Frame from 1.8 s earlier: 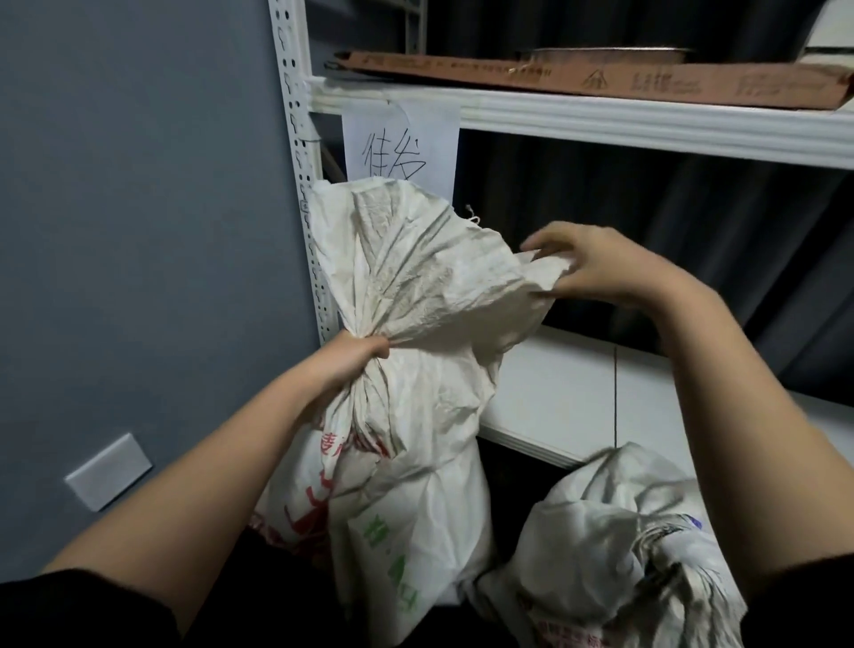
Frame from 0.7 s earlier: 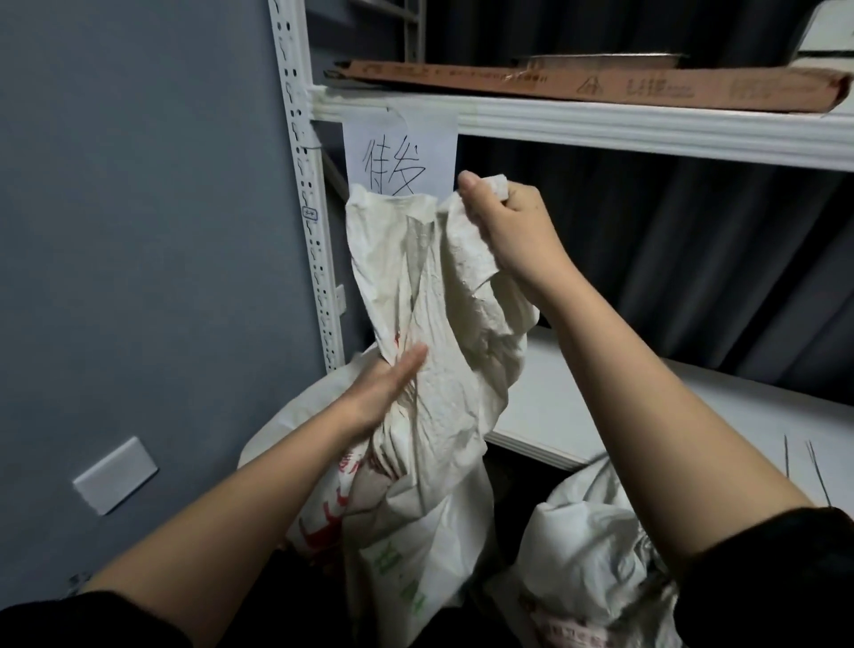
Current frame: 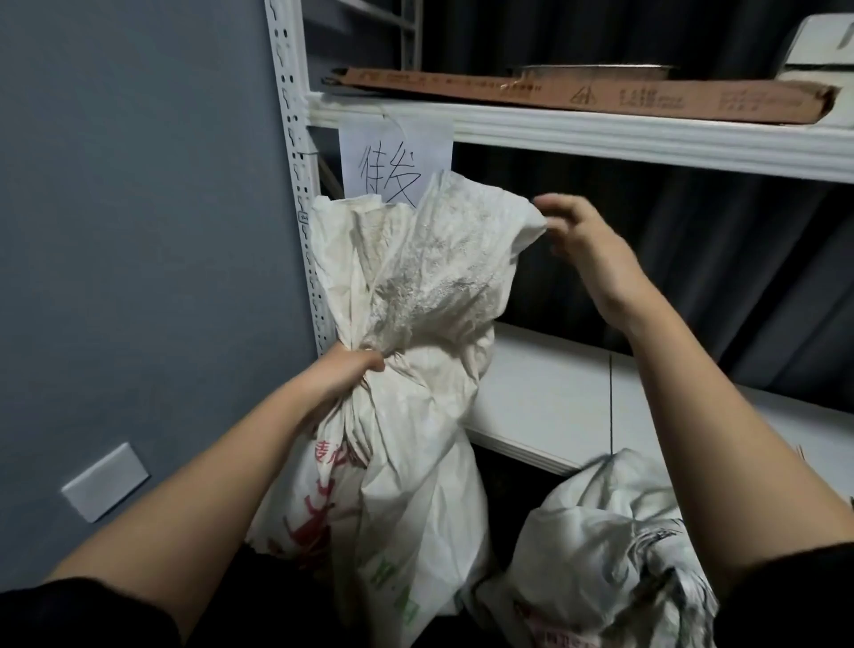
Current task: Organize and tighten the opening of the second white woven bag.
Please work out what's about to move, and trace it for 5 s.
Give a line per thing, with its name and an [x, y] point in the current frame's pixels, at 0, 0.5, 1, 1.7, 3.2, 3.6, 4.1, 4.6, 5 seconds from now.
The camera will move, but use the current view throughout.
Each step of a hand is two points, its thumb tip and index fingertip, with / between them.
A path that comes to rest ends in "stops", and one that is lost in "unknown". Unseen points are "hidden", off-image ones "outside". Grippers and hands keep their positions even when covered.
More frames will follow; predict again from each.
white woven sack with green and red print: [394, 428] [397, 429] [409, 438] [398, 433] [400, 424] [395, 425] [394, 439] stops
left hand: [385, 368]/[390, 350] [389, 358]/[397, 356] [411, 338]/[417, 340] [407, 365]/[415, 343] [376, 365]/[391, 335] [386, 317]/[389, 314] [428, 375]/[420, 358] [374, 335]/[387, 337] [397, 372]/[399, 358]
right hand: [549, 242]/[529, 211] [510, 217]/[540, 226] [442, 151]/[447, 183] [482, 192]/[498, 170] [515, 241]/[506, 250] [416, 335]/[429, 289] [409, 340]/[423, 312] [411, 350]/[433, 337] [436, 315]/[420, 274]

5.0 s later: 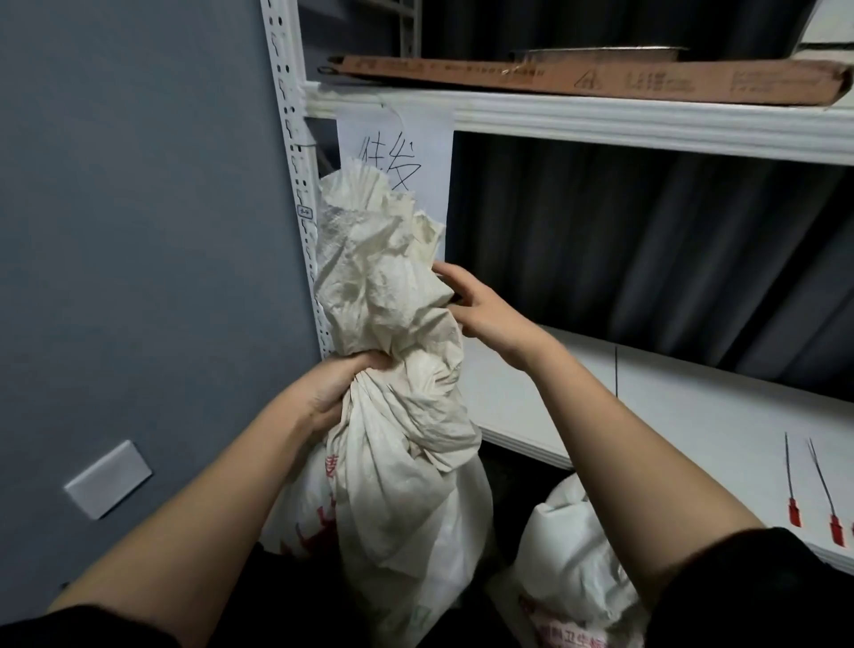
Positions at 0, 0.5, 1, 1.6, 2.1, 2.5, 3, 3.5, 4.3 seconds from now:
left hand: [398, 368]/[400, 354] [381, 371]/[397, 363] [379, 364]/[382, 363] [392, 367]/[395, 330] [373, 326]/[369, 316] [382, 305]/[387, 298] [413, 347]/[405, 358] [382, 345]/[386, 350] [370, 336]/[358, 346]
right hand: [438, 309]/[421, 267] [425, 333]/[419, 312] [467, 336]/[458, 316] [506, 253]/[498, 247] [525, 285]/[512, 305] [378, 383]/[376, 344] [375, 398]/[373, 355] [403, 396]/[410, 371] [415, 372]/[412, 354]

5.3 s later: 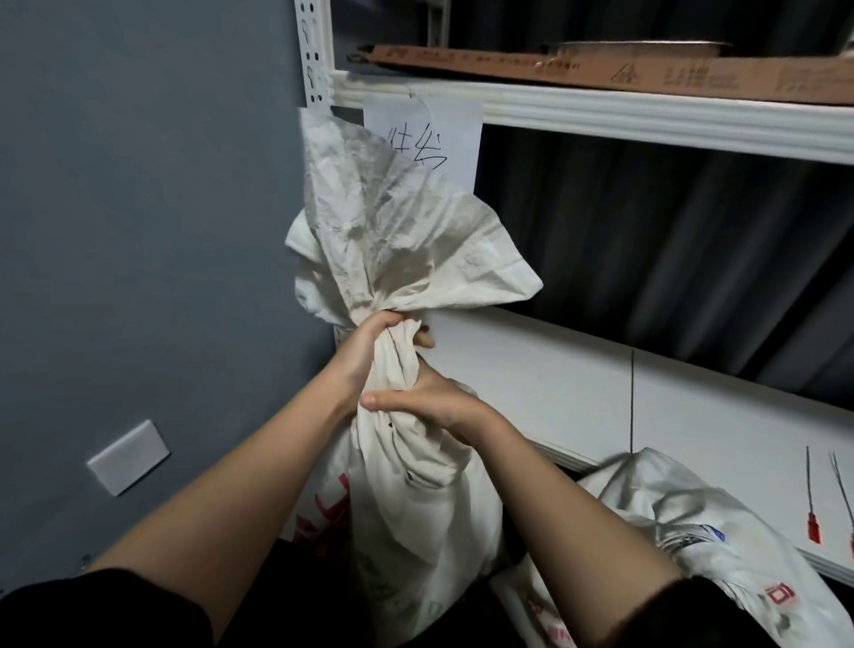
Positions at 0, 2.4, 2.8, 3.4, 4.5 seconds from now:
white woven sack with green and red print: [407, 434] [415, 467] [414, 450] [409, 474] [404, 469]
left hand: [402, 317]/[429, 334] [417, 379]/[412, 356] [440, 351]/[427, 358] [447, 424]/[446, 411] [426, 389]/[382, 338]

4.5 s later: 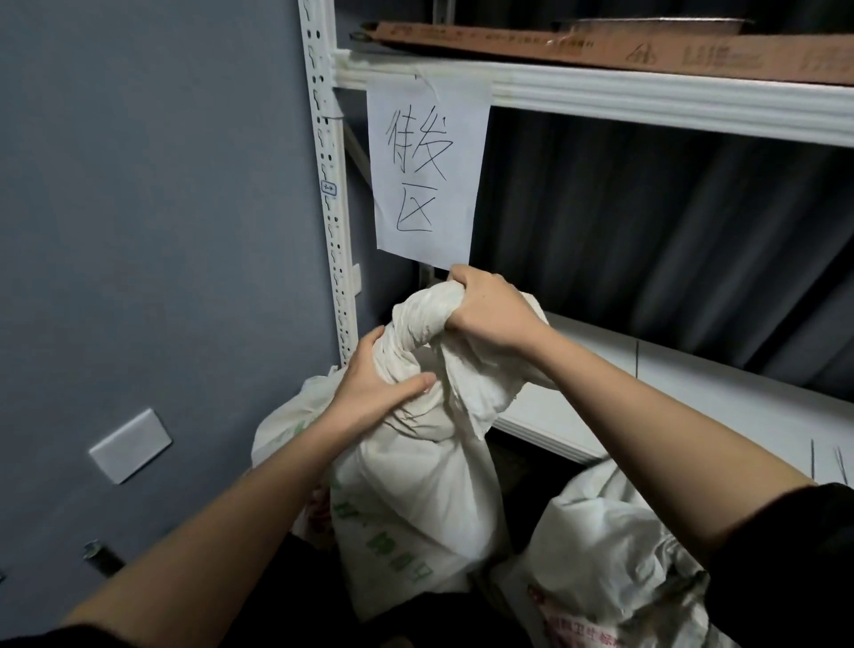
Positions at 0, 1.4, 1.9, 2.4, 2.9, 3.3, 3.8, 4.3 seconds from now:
white woven sack with green and red print: [407, 461] [401, 461] [397, 471] [394, 472] [404, 468] [400, 468] [395, 467] [392, 466]
left hand: [430, 380]/[385, 327] [390, 370]/[394, 358] [390, 371]/[396, 357] [417, 362]/[405, 343] [406, 339]/[407, 333] [401, 323]/[410, 336] [433, 387]/[399, 355] [412, 355]/[409, 349]
right hand: [447, 317]/[458, 303] [439, 370]/[446, 358] [419, 399]/[440, 377] [404, 417]/[420, 379] [438, 345]/[442, 338] [392, 400]/[410, 361] [426, 379]/[430, 356] [381, 420]/[415, 351]

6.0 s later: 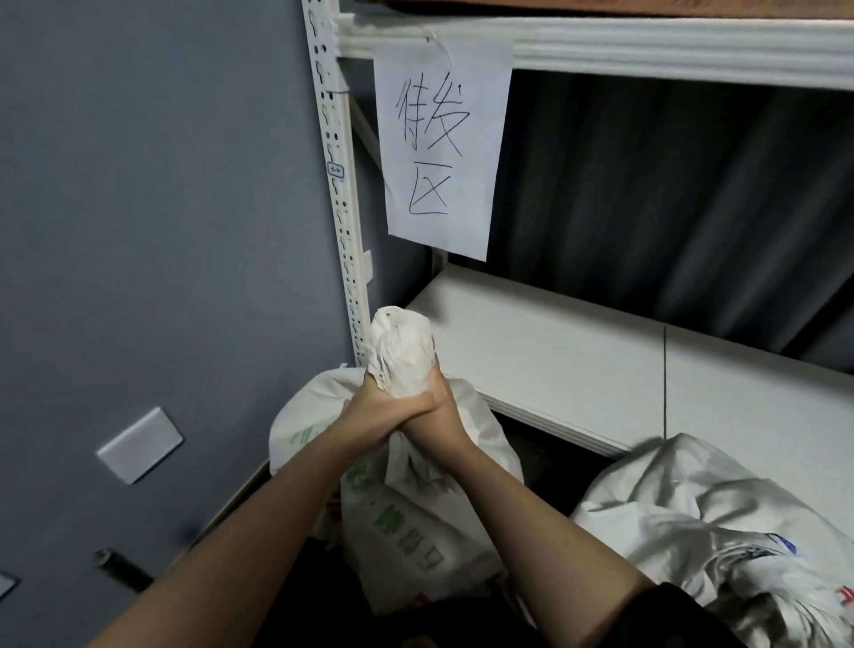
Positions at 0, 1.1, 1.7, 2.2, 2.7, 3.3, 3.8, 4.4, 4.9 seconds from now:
white woven sack with green and red print: [398, 470] [399, 471] [388, 484] [387, 488] [390, 482] [387, 478] [387, 476] [388, 439] [388, 439]
left hand: [445, 390]/[403, 353] [419, 378]/[397, 361] [413, 411]/[371, 399] [402, 432]/[376, 420] [418, 420]/[389, 405] [424, 437]/[365, 398] [422, 426]/[372, 402] [466, 396]/[481, 393] [666, 501]/[660, 453]
right hand: [389, 368]/[391, 343] [389, 409]/[420, 385] [390, 436]/[408, 408] [378, 461]/[409, 421] [401, 445]/[422, 414] [419, 441]/[453, 408] [431, 439]/[467, 400] [509, 402]/[499, 396] [699, 436]/[676, 428]

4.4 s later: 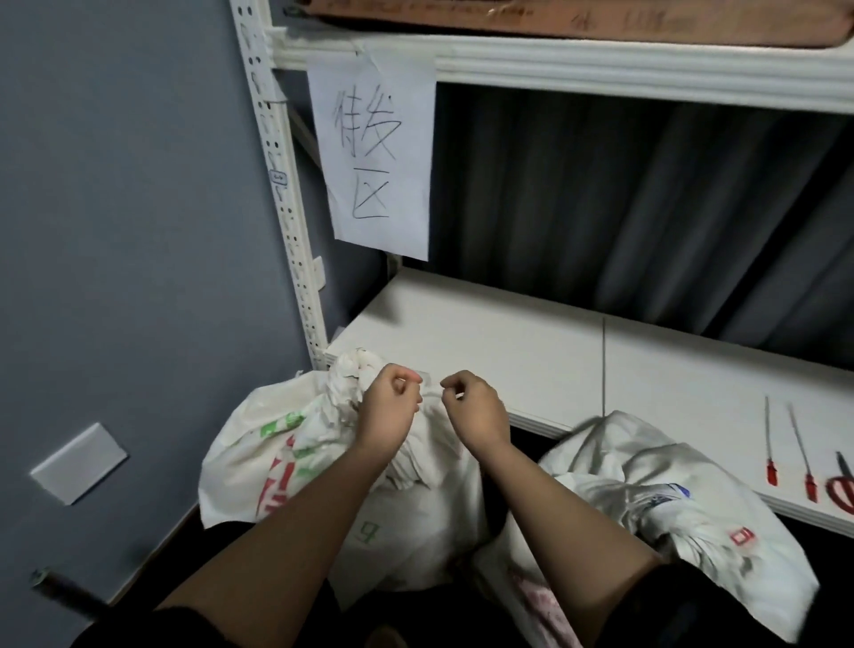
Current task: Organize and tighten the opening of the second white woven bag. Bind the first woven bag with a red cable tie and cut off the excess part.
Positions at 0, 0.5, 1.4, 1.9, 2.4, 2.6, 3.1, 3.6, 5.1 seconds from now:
white woven sack with red lettering: [647, 534] [647, 534] [635, 581] [636, 570] [642, 563] [638, 564] [646, 563] [648, 543] [650, 544]
red cable tie: [769, 444] [769, 444] [769, 444] [769, 444] [769, 444] [769, 444] [769, 444] [769, 444] [764, 407]
left hand: [408, 385]/[420, 381] [587, 464]/[583, 424] [653, 520]/[636, 476] [682, 444]/[682, 436] [727, 478]/[675, 434] [698, 449]/[686, 438] [722, 438]/[686, 423] [740, 429]/[693, 419] [734, 433]/[699, 418]
right hand: [449, 388]/[441, 384] [609, 403]/[590, 398] [710, 588]/[705, 517] [704, 459]/[718, 446] [676, 466]/[671, 434] [687, 479]/[671, 438] [791, 449]/[777, 449] [791, 468]/[788, 475] [778, 441]/[779, 447]

